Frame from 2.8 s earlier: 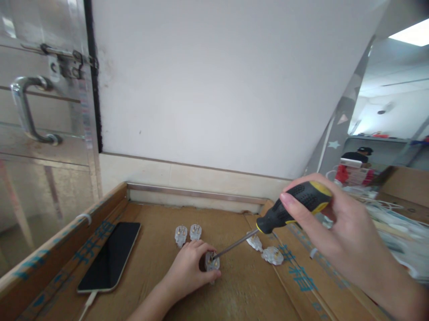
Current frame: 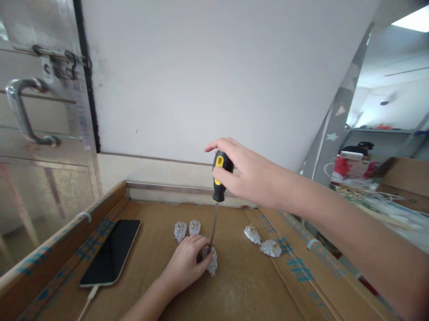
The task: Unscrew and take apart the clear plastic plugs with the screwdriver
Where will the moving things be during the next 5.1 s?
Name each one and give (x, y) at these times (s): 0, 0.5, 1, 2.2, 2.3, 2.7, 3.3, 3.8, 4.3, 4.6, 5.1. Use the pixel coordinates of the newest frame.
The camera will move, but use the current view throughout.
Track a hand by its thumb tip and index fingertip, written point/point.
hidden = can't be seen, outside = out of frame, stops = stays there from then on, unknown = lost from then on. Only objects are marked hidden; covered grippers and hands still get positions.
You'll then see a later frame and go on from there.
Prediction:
black and yellow screwdriver: (219, 197) (221, 199) (221, 195) (230, 199) (234, 197) (236, 200) (236, 196) (227, 199) (225, 199) (222, 195) (223, 192)
left hand: (210, 255)/(213, 250) (211, 254)/(213, 250) (211, 254)/(213, 250) (215, 268)/(215, 243) (215, 268)/(214, 243) (215, 266)/(213, 243) (212, 256)/(215, 249) stops
right hand: (212, 165)/(204, 152) (215, 164)/(206, 156) (210, 155)/(211, 152) (229, 167)/(219, 155) (225, 159)/(231, 154) (226, 155)/(225, 159) (231, 158)/(229, 158) (210, 152)/(215, 159) (215, 150)/(222, 159) (215, 134)/(205, 150) (208, 139)/(217, 156)

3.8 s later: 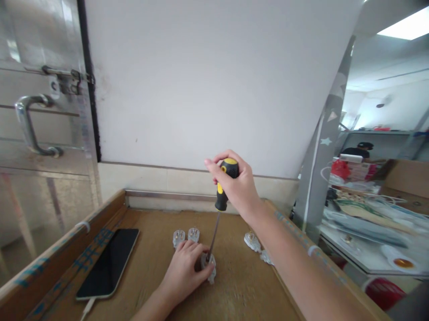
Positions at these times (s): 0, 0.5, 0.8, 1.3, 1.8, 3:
black and yellow screwdriver: (221, 206) (218, 206) (216, 201) (217, 199) (218, 201) (256, 215)
right hand: (203, 161)/(209, 167) (208, 159)/(215, 167) (208, 143)/(199, 159) (202, 149)/(211, 164) (215, 153)/(211, 160) (260, 174)/(271, 173)

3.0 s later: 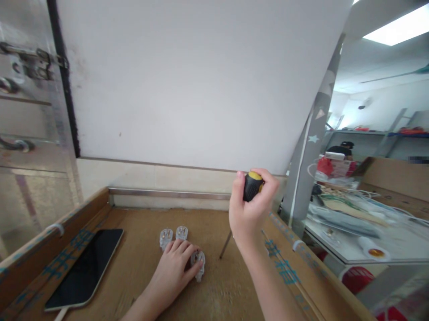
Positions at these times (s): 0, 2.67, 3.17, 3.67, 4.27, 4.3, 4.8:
black and yellow screwdriver: (239, 214) hidden hidden (242, 225) (242, 210) stops
clear plastic plug: (198, 263) (190, 240) stops
left hand: (201, 262)/(202, 254) (208, 300)/(200, 271) (209, 303)/(203, 270) (208, 302)/(204, 270) (209, 302)/(205, 269) stops

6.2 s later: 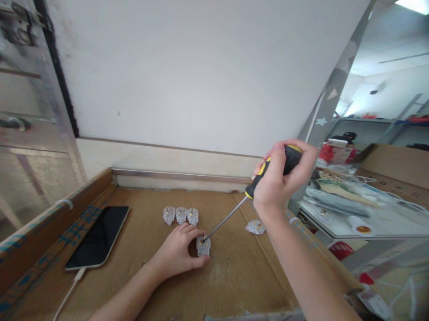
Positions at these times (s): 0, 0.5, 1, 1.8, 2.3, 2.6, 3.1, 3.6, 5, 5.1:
black and yellow screwdriver: (244, 196) (245, 198) (226, 190) (222, 194) (228, 193) (223, 193) (219, 190) (230, 188) stops
left hand: (205, 259)/(208, 236) (206, 259)/(208, 236) (207, 258)/(206, 236) (207, 258)/(206, 237) (205, 249)/(207, 235) (204, 250)/(206, 236) (205, 251)/(206, 238) (204, 246)/(206, 235) (206, 251)/(205, 238) (206, 251)/(205, 238)

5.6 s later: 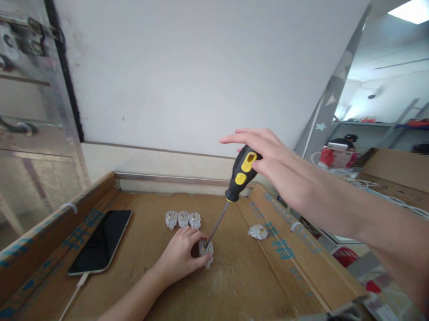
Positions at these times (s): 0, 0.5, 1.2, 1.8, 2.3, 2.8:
black and yellow screwdriver: (231, 195) (236, 196) (232, 192) (234, 187) (238, 185) (231, 186)
right hand: (242, 161)/(221, 149) (242, 162)/(237, 148) (234, 170)/(229, 150) (238, 162)/(234, 161) (240, 162)/(240, 156) (234, 170)/(231, 147)

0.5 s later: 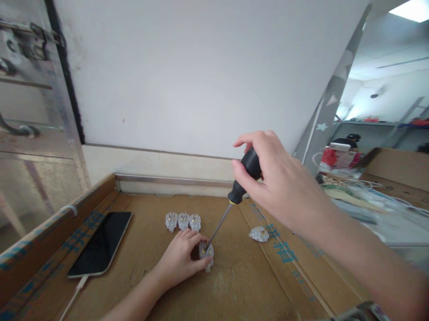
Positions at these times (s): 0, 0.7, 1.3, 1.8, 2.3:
black and yellow screwdriver: (235, 198) (230, 194) (233, 188) (237, 186) (230, 188)
right hand: (241, 163)/(236, 149) (233, 171)/(228, 151) (236, 163)/(233, 162) (239, 164)/(239, 158) (233, 171)/(230, 148)

